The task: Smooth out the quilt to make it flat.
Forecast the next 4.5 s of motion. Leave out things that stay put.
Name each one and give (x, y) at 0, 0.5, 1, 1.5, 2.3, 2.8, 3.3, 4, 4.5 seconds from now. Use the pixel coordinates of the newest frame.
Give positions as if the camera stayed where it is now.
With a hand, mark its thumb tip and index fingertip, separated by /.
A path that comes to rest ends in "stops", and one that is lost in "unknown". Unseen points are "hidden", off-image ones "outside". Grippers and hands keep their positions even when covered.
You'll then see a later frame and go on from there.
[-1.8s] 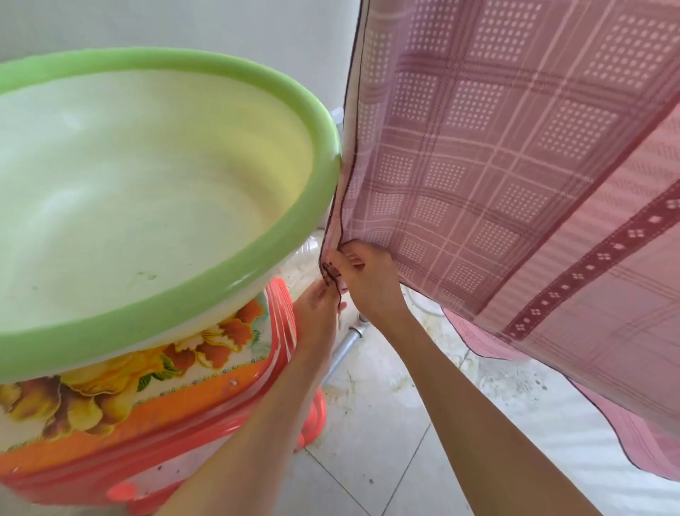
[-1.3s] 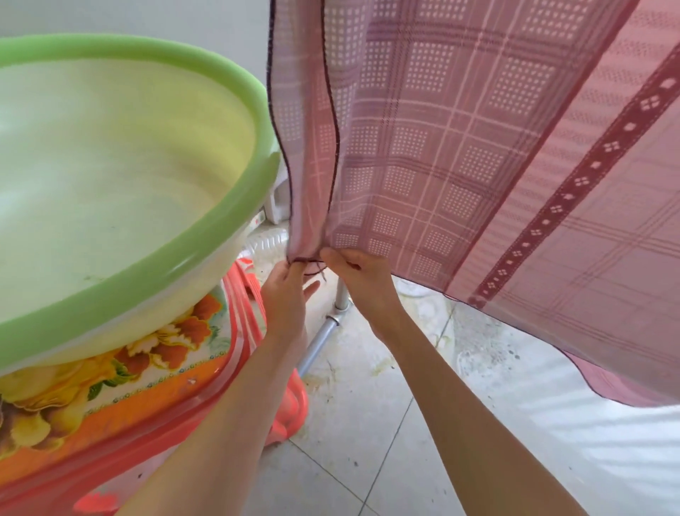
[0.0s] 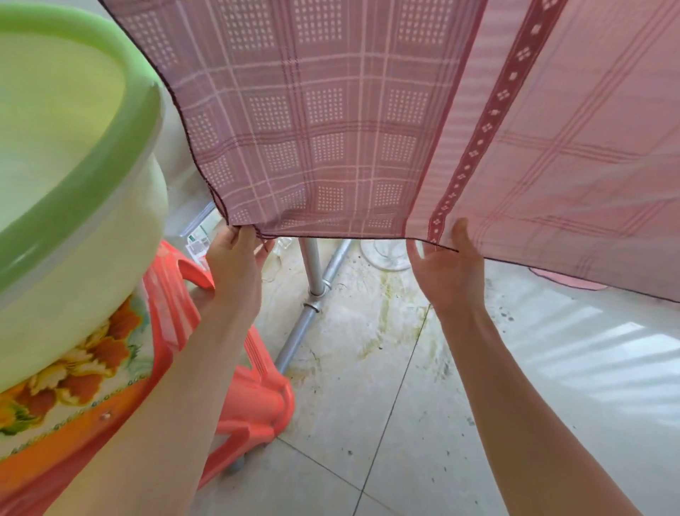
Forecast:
pink patterned quilt: (425, 128) (423, 134) (455, 150) (588, 164) (595, 147) (610, 159) (678, 167) outside outside
left hand: (255, 219)/(257, 230) (256, 245)/(245, 232) (362, 254)/(376, 264) (413, 227)/(410, 225) (378, 221)/(373, 217) (404, 225)/(402, 222) (418, 220)/(426, 222) (476, 218)/(476, 218) (668, 294)/(603, 283)
right hand: (452, 218)/(444, 204) (443, 232)/(436, 216) (448, 236)/(438, 235) (656, 305)/(638, 297) (600, 283)/(592, 266) (649, 314)/(659, 300) outside outside outside

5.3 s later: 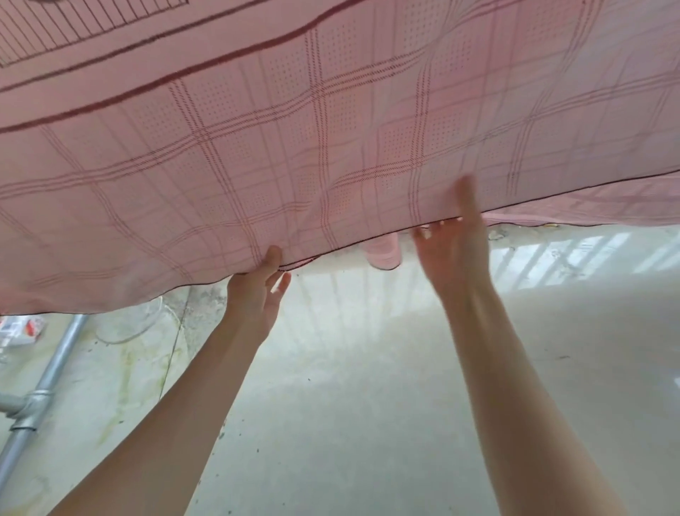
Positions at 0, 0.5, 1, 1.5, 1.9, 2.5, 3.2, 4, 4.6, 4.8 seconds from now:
pink patterned quilt: (340, 128) (365, 133) (328, 141) (343, 130) (384, 134) (464, 130) (490, 123) (476, 130) (475, 134) (472, 137)
left hand: (281, 250)/(269, 240) (269, 254)/(259, 249) (252, 265)/(243, 260) (276, 271)/(266, 265) (271, 266)/(259, 262) (427, 267)/(425, 263) (378, 253)/(372, 249) (374, 269)/(374, 271) (388, 272)/(386, 269) (389, 275)/(390, 274)
right hand: (458, 177)/(437, 174) (464, 237)/(457, 230) (389, 220)/(367, 220) (456, 238)/(452, 231) (452, 252)/(453, 247) (452, 265)/(442, 256) (618, 187)/(592, 194) (543, 222)/(522, 214) (569, 245)/(570, 237) (572, 249)/(568, 240)

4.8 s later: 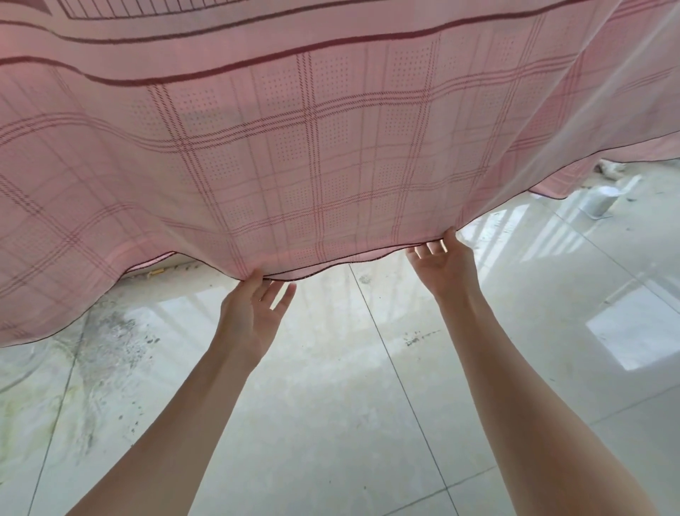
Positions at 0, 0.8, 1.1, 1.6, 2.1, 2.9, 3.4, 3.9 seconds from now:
pink patterned quilt: (324, 128) (323, 120) (304, 104) (384, 84) (528, 95) (543, 74) (527, 95) (546, 96)
left hand: (268, 270)/(265, 270) (247, 279)/(249, 280) (234, 268)/(236, 269) (302, 255)/(301, 243) (502, 222)/(494, 216) (476, 223)/(492, 213) (504, 212)/(513, 199) (479, 214)/(489, 200)
right hand: (437, 224)/(431, 217) (433, 234)/(430, 224) (444, 237)/(452, 226) (470, 249)/(475, 241) (531, 210)/(530, 207) (611, 174)/(621, 172) (550, 205)/(520, 215) (659, 144)/(587, 158)

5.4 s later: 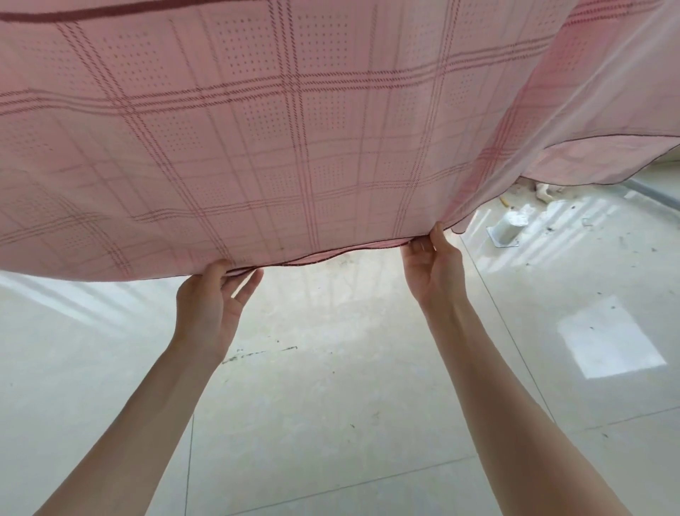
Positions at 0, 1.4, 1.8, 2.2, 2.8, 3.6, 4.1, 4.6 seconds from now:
pink patterned quilt: (329, 126) (328, 112) (363, 99) (408, 96) (407, 101) (391, 104) (370, 35) (544, 13)
left hand: (235, 262)/(239, 257) (236, 269)/(224, 263) (370, 234)/(369, 222) (318, 231)/(310, 224) (309, 231)/(303, 224) (311, 223)/(302, 212) (290, 208)/(288, 207) (504, 208)/(502, 212)
right hand: (424, 220)/(423, 210) (415, 232)/(408, 226) (404, 247)/(414, 225) (496, 200)/(475, 190) (513, 183)/(503, 177) (496, 200)/(494, 195) (528, 192)/(529, 190) (541, 208)/(550, 206)

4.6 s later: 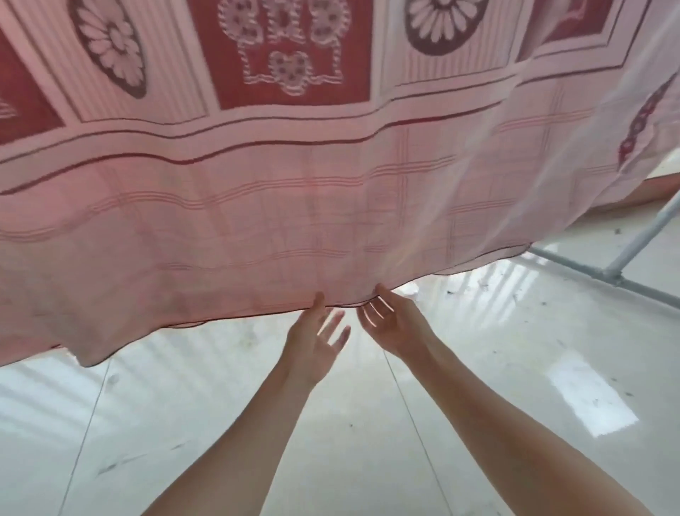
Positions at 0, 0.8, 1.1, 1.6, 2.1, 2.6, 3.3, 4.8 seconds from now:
pink patterned quilt: (319, 149) (352, 176) (370, 181) (352, 181) (371, 156) (441, 157) (432, 180) (452, 175)
left hand: (326, 293)/(332, 295) (342, 289)/(344, 290) (344, 299)/(346, 297) (307, 296)/(306, 292) (317, 288)/(312, 287) (455, 267)/(442, 266) (393, 289)/(397, 289) (383, 279)/(388, 276)
right hand: (368, 288)/(370, 286) (430, 254)/(428, 251) (437, 258)/(434, 256) (407, 269)/(405, 263) (448, 252)/(443, 251) (481, 249)/(469, 254) (488, 246)/(482, 249) (533, 231)/(530, 223)

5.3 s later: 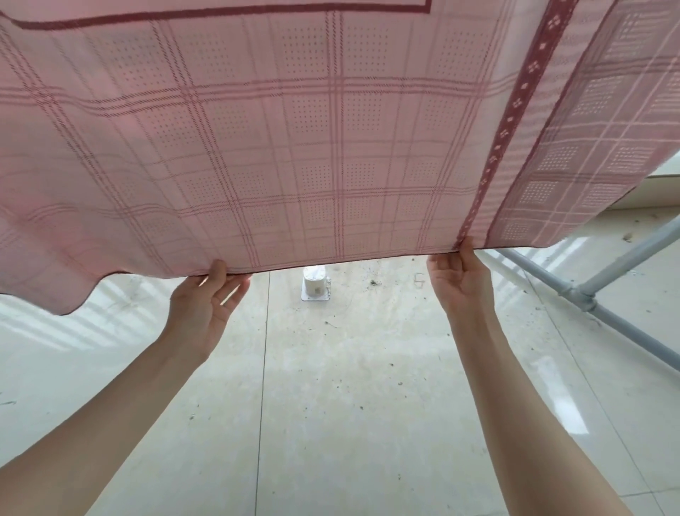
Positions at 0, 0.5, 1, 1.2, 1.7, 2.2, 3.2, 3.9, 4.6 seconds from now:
pink patterned quilt: (324, 133) (375, 93) (452, 81) (434, 83) hidden hidden hidden hidden hidden
left hand: (223, 261)/(228, 258) (417, 225)/(406, 226) (431, 213)/(432, 213) (417, 219)/(413, 222) (438, 253)/(434, 255) unknown
right hand: (457, 233)/(458, 228) (540, 221)/(523, 213) (616, 210)/(578, 194) (578, 220)/(556, 205) (599, 251)/(581, 250) unknown

